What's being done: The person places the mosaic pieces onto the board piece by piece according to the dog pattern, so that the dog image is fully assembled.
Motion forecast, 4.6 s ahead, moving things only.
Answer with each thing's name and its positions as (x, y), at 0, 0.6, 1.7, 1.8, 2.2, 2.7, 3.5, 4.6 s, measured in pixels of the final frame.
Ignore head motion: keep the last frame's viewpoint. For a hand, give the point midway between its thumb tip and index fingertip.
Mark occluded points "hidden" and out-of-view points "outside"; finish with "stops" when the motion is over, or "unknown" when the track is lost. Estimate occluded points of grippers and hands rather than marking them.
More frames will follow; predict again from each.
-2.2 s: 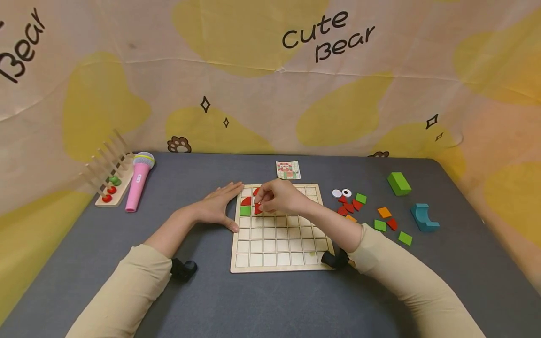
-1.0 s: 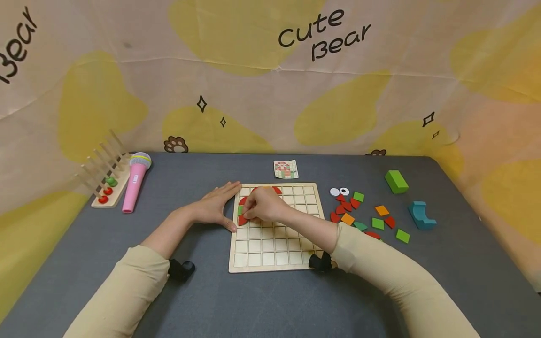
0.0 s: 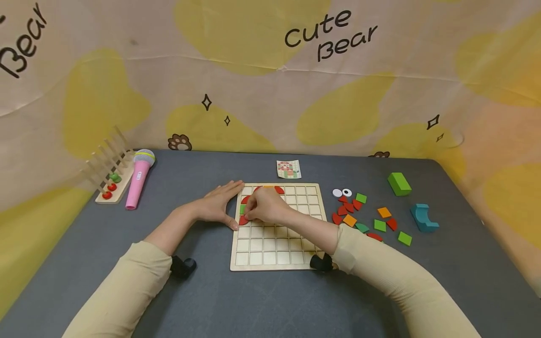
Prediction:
round white eye tile: (337, 192) (337, 192) (337, 192) (337, 192) (337, 192) (336, 192) (312, 182) (284, 184)
right hand: (243, 219) (243, 220) (312, 175) (319, 175) (331, 188) (332, 193) (308, 183) (277, 184)

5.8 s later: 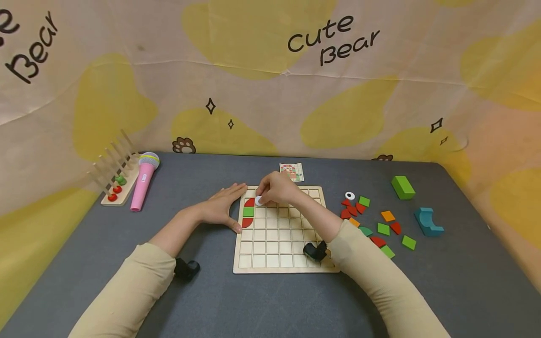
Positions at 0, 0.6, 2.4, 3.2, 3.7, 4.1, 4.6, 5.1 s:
round white eye tile: (350, 195) (350, 195) (350, 195) (349, 195) (333, 186) (310, 188) (291, 194) (282, 201)
right hand: (255, 200) (256, 201) (346, 196) (347, 196) (330, 186) (305, 187) (288, 193) (280, 199)

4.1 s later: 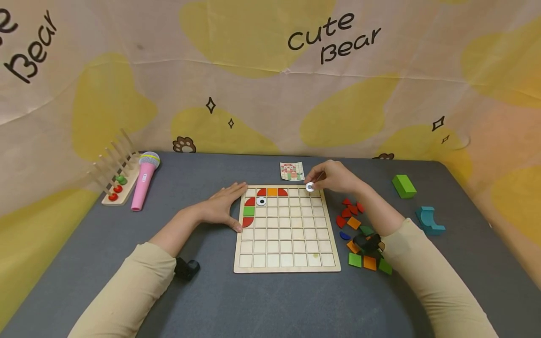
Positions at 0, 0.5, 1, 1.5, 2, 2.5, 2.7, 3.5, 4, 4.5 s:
round white eye tile: (310, 187) (291, 193) (283, 201) stops
right hand: (306, 186) (288, 192) (281, 199) (281, 200) (280, 200) (299, 188) (312, 191) (346, 200) stops

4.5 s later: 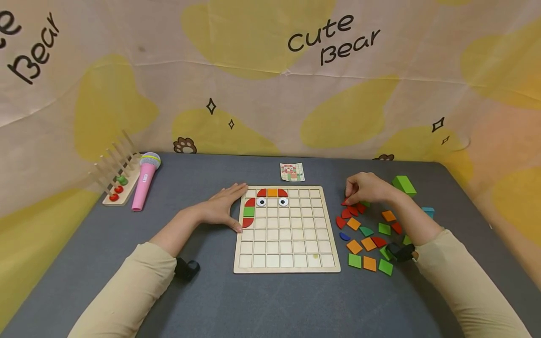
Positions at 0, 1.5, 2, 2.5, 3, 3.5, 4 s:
red triangle tile: (347, 201) (274, 198) (272, 203) stops
right hand: (344, 201) (270, 196) (267, 201) (266, 202) (267, 202) (276, 194) (333, 187)

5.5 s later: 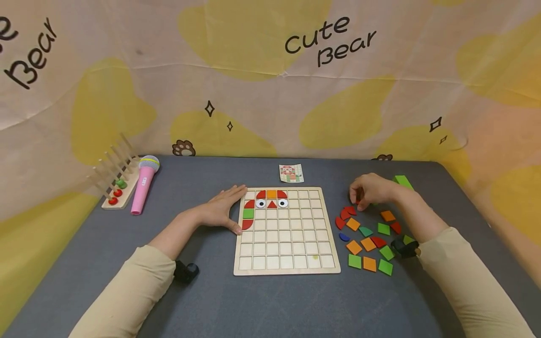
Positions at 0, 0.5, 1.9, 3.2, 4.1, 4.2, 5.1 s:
red quarter-circle tile: (359, 206) (362, 202) (310, 192) (283, 213) stops
right hand: (355, 206) (360, 205) (306, 192) (278, 211) (280, 212) (280, 211) (338, 205)

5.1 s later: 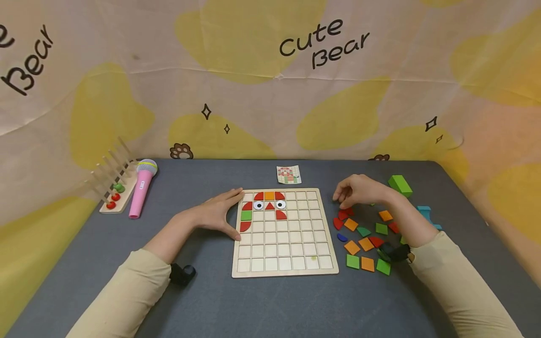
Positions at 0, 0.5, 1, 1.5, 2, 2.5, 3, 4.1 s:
red quarter-circle tile: (348, 211) (348, 211) (348, 209) (343, 200) (316, 202) (292, 213) (282, 223) (280, 225)
right hand: (335, 205) (345, 213) (346, 213) (340, 202) (314, 204) (289, 213) (279, 220) (279, 222)

